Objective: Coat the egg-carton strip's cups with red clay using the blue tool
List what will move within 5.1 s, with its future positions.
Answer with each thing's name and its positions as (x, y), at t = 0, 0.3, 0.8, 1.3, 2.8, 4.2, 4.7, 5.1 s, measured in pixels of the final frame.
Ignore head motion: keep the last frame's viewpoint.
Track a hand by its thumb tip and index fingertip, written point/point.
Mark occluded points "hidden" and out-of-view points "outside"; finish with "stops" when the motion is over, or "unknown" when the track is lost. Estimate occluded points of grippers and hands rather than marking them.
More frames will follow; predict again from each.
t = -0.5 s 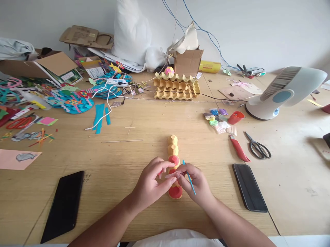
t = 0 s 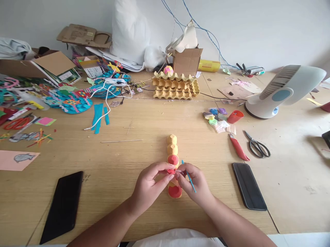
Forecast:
blue sculpting tool: (189, 177) (189, 178) (191, 174) (193, 173) (204, 184) (200, 181) (210, 155) (201, 175)
small clear bag of red clay: (178, 174) (179, 175) (175, 177) (178, 175) (182, 180) (180, 182) (200, 158) (200, 158)
small lump of red clay: (171, 171) (171, 172) (163, 159) (159, 175) hidden hidden (165, 157) (167, 167)
left hand: (170, 175)/(173, 167) (171, 175)/(174, 167) (161, 160)/(162, 156) (173, 173)/(172, 175) (175, 176)/(176, 179) (177, 178)/(178, 174) (162, 159)/(162, 150) (168, 169)/(168, 161)
right hand: (177, 173)/(177, 177) (176, 174)/(176, 178) (179, 170)/(178, 175) (180, 168)/(180, 172) (192, 185)/(192, 173) (185, 174)/(185, 179) (204, 151)/(202, 147) (187, 167)/(181, 166)

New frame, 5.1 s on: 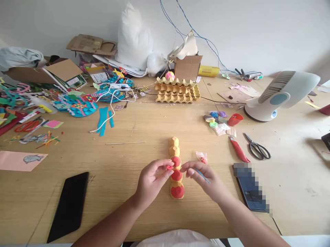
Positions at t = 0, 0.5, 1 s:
blue sculpting tool: (202, 176) (194, 171) (190, 181)
small lump of red clay: (170, 167) (179, 165) (177, 172)
left hand: (170, 170)/(170, 162) (138, 157)/(163, 143) (139, 156)/(164, 144)
right hand: (189, 167)/(183, 167) (180, 166)/(178, 168) (178, 174)/(175, 172)

